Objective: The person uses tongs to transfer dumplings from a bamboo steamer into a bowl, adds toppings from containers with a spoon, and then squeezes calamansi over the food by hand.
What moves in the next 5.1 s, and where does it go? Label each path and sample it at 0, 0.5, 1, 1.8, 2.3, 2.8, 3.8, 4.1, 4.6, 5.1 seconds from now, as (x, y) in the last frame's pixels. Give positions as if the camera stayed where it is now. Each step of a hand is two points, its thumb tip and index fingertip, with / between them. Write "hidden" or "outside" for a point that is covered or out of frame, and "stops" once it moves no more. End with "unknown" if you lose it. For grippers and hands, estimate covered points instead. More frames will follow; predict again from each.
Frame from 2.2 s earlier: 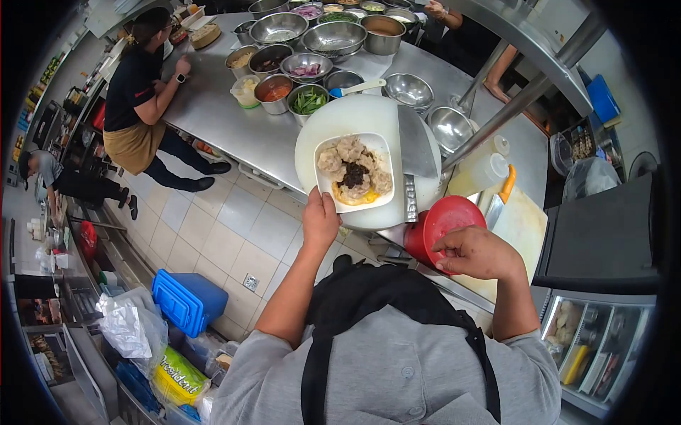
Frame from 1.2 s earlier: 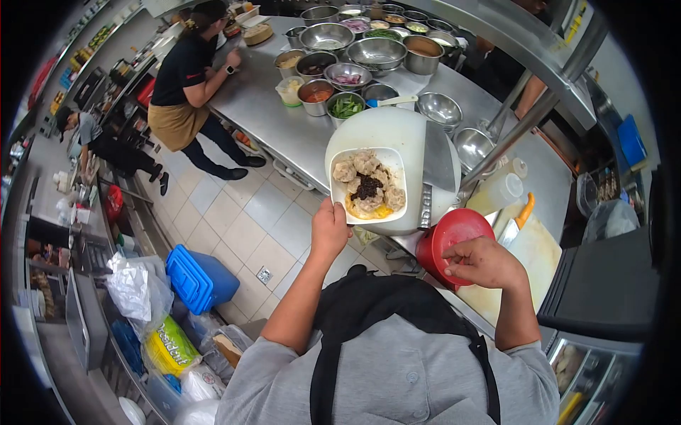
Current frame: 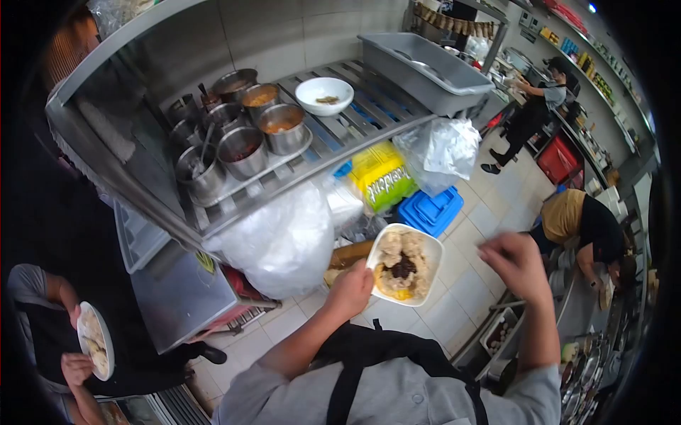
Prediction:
white square bowl of dumplings: (404, 265) (292, 256) (280, 237) (279, 236) (282, 206) (288, 178) (288, 206) (273, 342) outside outside
metal condiment spoon: (289, 123) (292, 114) (283, 111) (291, 106) (297, 102) (296, 106) hidden hidden hidden hidden
left hand: (372, 273)/(368, 271) (268, 271)/(276, 271) (266, 249)/(275, 250) (268, 251)/(278, 252) (268, 220)/(278, 221) (271, 195)/(280, 197) (275, 238)/(278, 236) (284, 387)/(287, 381) outside outside
right hand: (484, 256)/(484, 251) (300, 108)/(304, 113) (281, 102)/(288, 104) (288, 94)/(292, 99) (302, 88)/(305, 94) (308, 82)/(307, 88) (302, 96)/(302, 91) (287, 142)/(278, 130) (294, 420)/(285, 417) outside

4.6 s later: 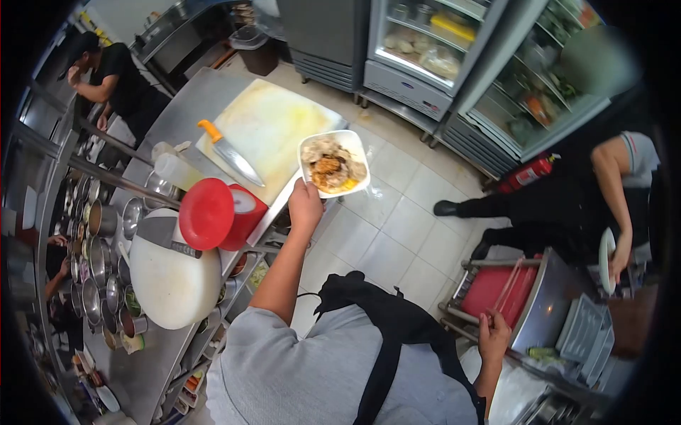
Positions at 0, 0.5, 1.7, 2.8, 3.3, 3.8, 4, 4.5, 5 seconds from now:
white square bowl of dumplings: (334, 164) (283, 136) (280, 141) stops
left hand: (310, 181)/(314, 186) (272, 154)/(283, 164) (325, 398)/(326, 400) (333, 418)/(334, 416) outside outside outside outside outside
right hand: (484, 317)/(489, 312) (457, 235)/(460, 231) (309, 253)/(307, 251) (206, 387)/(206, 387) (210, 424)/(210, 423) outside outside outside outside

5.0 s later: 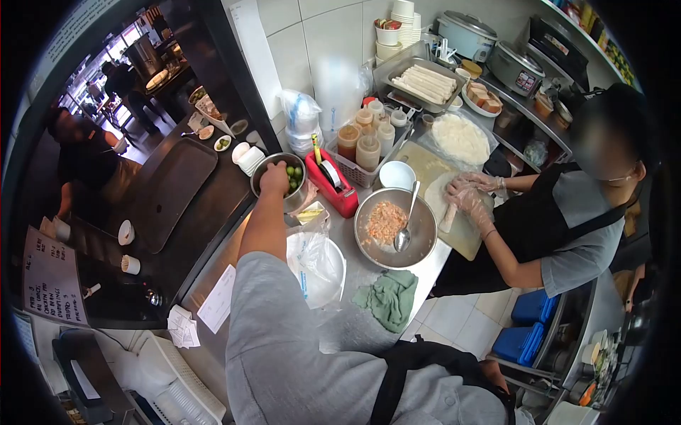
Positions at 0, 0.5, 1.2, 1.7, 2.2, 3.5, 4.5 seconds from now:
handful of green calamansi: hidden hidden (219, 229) outside outside hidden hidden
left hand: (283, 177)/(283, 166) (282, 173)/(277, 166) (197, 207)/(207, 209) outside outside unknown
right hand: (476, 365)/(477, 368) (474, 366)/(475, 366) (474, 362)/(474, 362) (466, 369)/(470, 367) outside/(394, 424) outside unknown

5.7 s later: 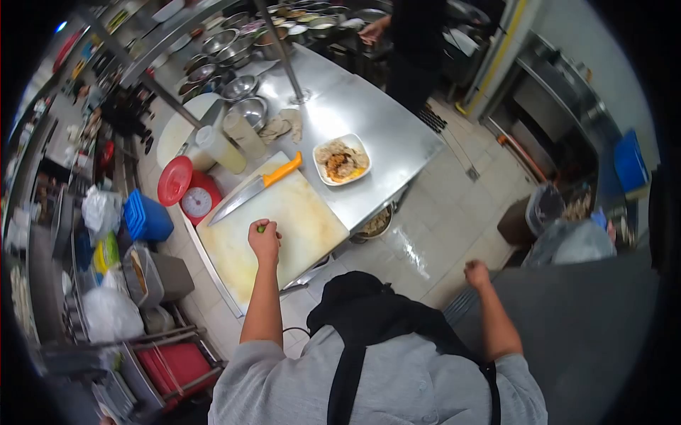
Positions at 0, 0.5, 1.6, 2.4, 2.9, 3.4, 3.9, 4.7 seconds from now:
handful of green calamansi: (262, 228) (280, 238) (265, 243) (292, 208) stops
small steel mixing bowl: (249, 114) (249, 114) (244, 83) (289, 205) stops
green calamansi: hidden hidden hidden (249, 216) (290, 169) (337, 150) (337, 144) hidden
left hand: (275, 222)/(270, 220) (280, 227)/(276, 226) (264, 229)/(260, 230) (240, 213)/(243, 205) (284, 173)/(280, 156) (325, 145)/(334, 155) (323, 139)/(337, 146) (332, 146)/(340, 148)
right hand: (466, 266)/(468, 263) (293, 107)/(295, 106) (245, 83)/(245, 82) (295, 164)/(291, 162) (297, 161)/(281, 159) (340, 152)/(335, 147) (340, 148)/(337, 145) (335, 155)/(345, 151)

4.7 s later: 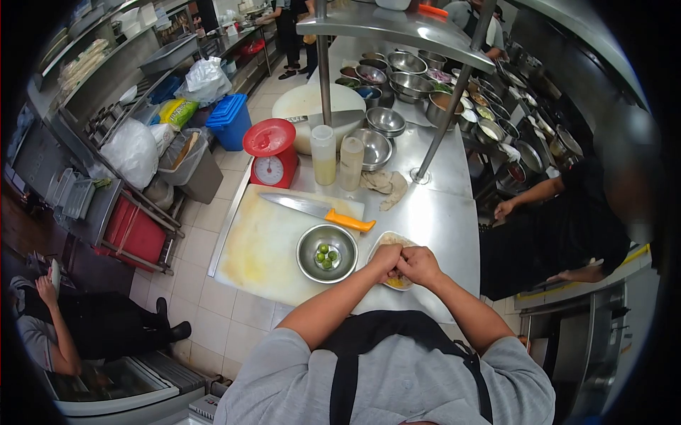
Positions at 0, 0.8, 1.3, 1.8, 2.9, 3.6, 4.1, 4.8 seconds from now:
green calamansi: hidden (407, 251) (423, 249) (422, 258) hidden hidden hidden hidden
green calamansi: hidden hidden hidden hidden (324, 246) (412, 250) (404, 253) (405, 250)
left hand: (401, 246)/(404, 254) (400, 248)/(403, 248) (404, 256)/(404, 253) (412, 243)/(417, 240) (393, 256)/(399, 258) (402, 258)/(409, 246) (400, 260)/(410, 245) (392, 259)/(400, 244)
right hand: (395, 259)/(405, 262) (405, 254)/(412, 254) (424, 255)/(427, 255) (423, 264)/(427, 265) (328, 250)/(326, 240) (412, 259)/(412, 242) (403, 257)/(411, 255) (397, 254)/(405, 254)

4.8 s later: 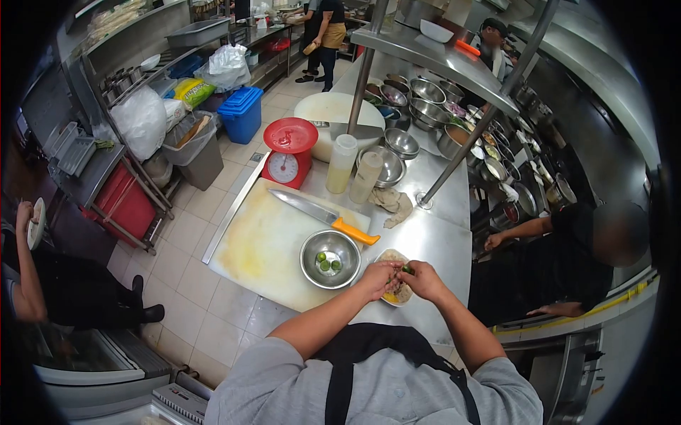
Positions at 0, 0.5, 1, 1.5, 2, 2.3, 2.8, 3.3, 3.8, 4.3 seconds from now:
green calamansi: (406, 269) (409, 269) (424, 277) (425, 281) (421, 280) (421, 261) (404, 270) (387, 279) (390, 283) (390, 284)
green calamansi: hidden hidden hidden hidden hidden hidden (330, 256) (415, 255) (408, 266) (405, 268)
left hand: (393, 276)/(402, 263) (396, 276)/(404, 263) (403, 270)/(406, 268) (416, 272)/(422, 270) (416, 267)/(420, 265) (401, 258)/(404, 263) (387, 261)/(397, 263) (393, 274)/(402, 261) (394, 277)/(405, 262) (394, 280)/(404, 265)
right hand: (400, 271)/(406, 273) (406, 271)/(410, 271) (425, 281)/(423, 278) (427, 286)/(426, 282) (424, 282)/(423, 277) (421, 266)/(423, 259) (343, 261)/(339, 261) (412, 260)/(412, 251) (402, 268)/(410, 272) (401, 267)/(408, 272)

